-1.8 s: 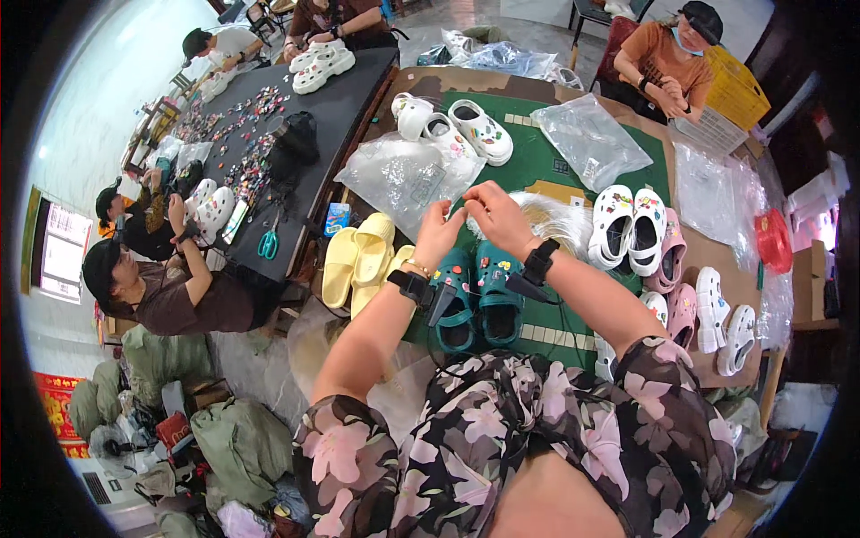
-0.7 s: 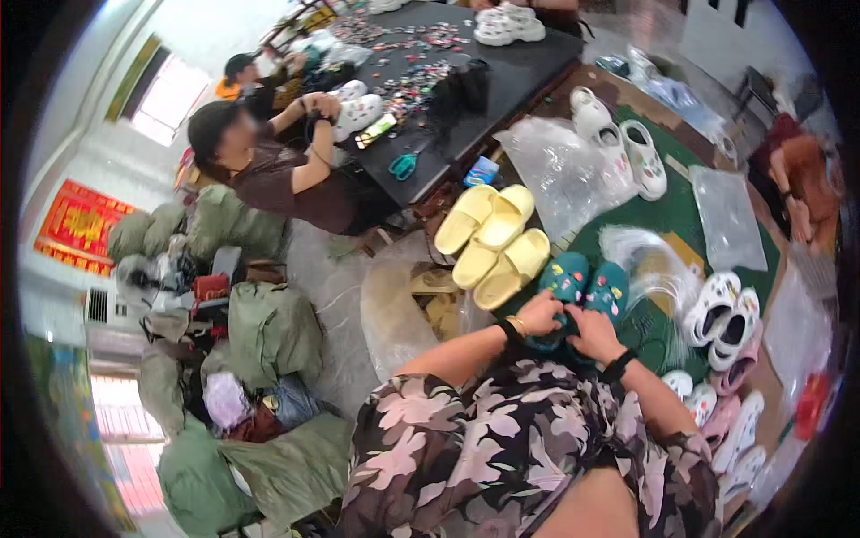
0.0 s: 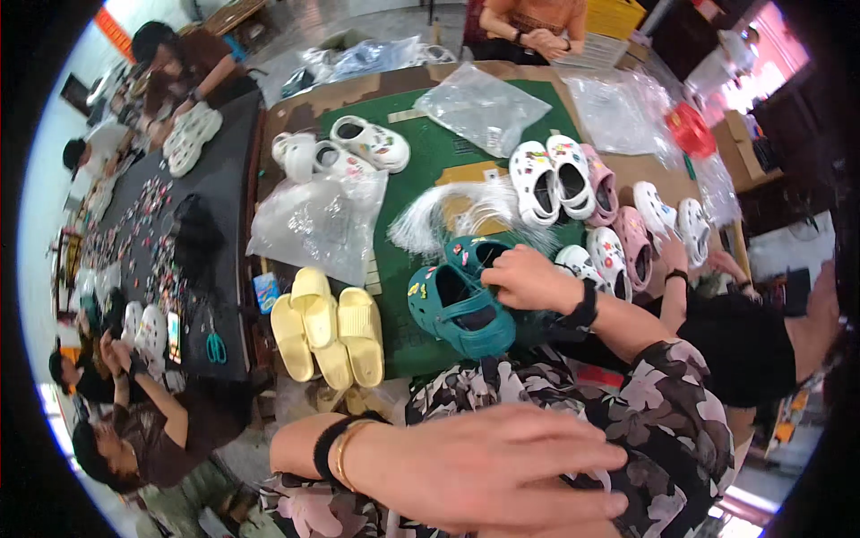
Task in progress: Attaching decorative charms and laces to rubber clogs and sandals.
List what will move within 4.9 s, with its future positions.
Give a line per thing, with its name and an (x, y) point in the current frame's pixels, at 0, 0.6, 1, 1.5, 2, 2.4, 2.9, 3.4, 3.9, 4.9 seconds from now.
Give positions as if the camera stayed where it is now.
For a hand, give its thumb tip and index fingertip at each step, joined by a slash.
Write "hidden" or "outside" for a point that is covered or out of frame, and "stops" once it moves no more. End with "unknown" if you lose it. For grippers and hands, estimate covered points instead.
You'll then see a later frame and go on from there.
pair of teal clogs with charms: (464, 296) (613, 204) (601, 212) (591, 214) (601, 219) (604, 228) stops
white platform clog with charms: (296, 153) (296, 153) (296, 153) (288, 158) (302, 151) (313, 106) (392, 123) (470, 218) (450, 266) (456, 269)
white platform clog with charms: (344, 164) (344, 164) (344, 164) (344, 164) (344, 164) (363, 181) (435, 244) (386, 332) stops
left hand: (545, 509)/(600, 496) (366, 334)/(352, 309) (343, 341)/(324, 322) (320, 182)/(284, 169) (325, 163)/(295, 149) (321, 131)/(285, 112) (373, 200)/(293, 126) (425, 320)/(402, 234) (402, 324)/(371, 290) (456, 319)/(418, 290)
right hand: (502, 292)/(493, 284) (643, 212)/(642, 196) (623, 241)/(621, 226) (612, 223)/(610, 211) (640, 242)/(639, 234) (576, 178)/(569, 166) (496, 138)/(477, 94) (518, 218)/(504, 205) (529, 230)/(530, 228) (468, 243)/(458, 245)

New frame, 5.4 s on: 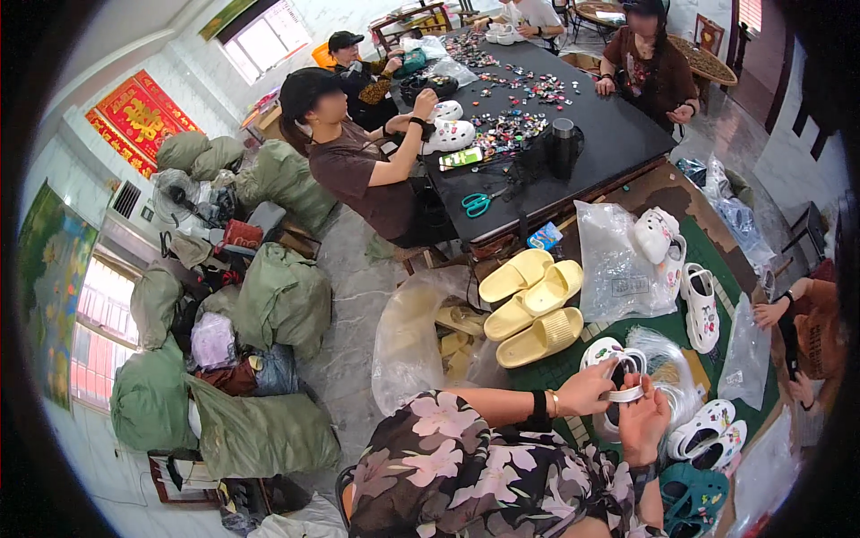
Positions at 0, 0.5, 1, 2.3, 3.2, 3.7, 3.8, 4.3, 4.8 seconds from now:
white platform clog with charms: (598, 359) (585, 355) (622, 368) (622, 368) (622, 368) (622, 368) (622, 368) (602, 360) (586, 356)
left hand: (606, 406)/(610, 390) (555, 367)/(567, 365) (624, 280)/(626, 271) (614, 269)/(620, 272) (576, 297)/(582, 301) (568, 348)/(567, 353) (549, 351)/(546, 355) (558, 371)/(559, 377) (560, 366)/(563, 373)
right hand: (657, 386)/(646, 376) (633, 401)/(630, 390) (590, 385)/(593, 361) (731, 346)/(734, 340) (705, 370)/(700, 368) (638, 383)/(640, 382) (625, 384)/(626, 386) (641, 375)/(632, 382) (646, 385)/(642, 388)

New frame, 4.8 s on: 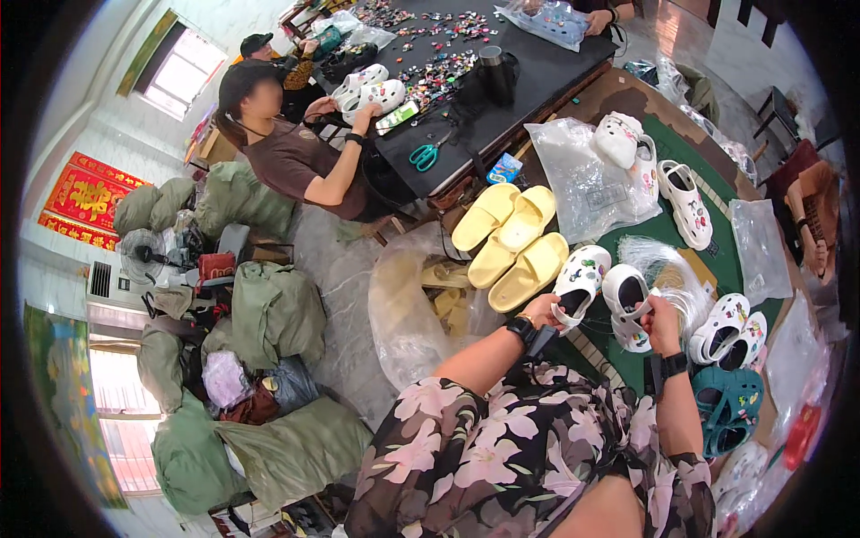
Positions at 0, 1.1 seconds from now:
white platform clog with charms: (629, 305) (617, 322)
right hand: (651, 297)/(648, 301) (633, 326)/(638, 326)

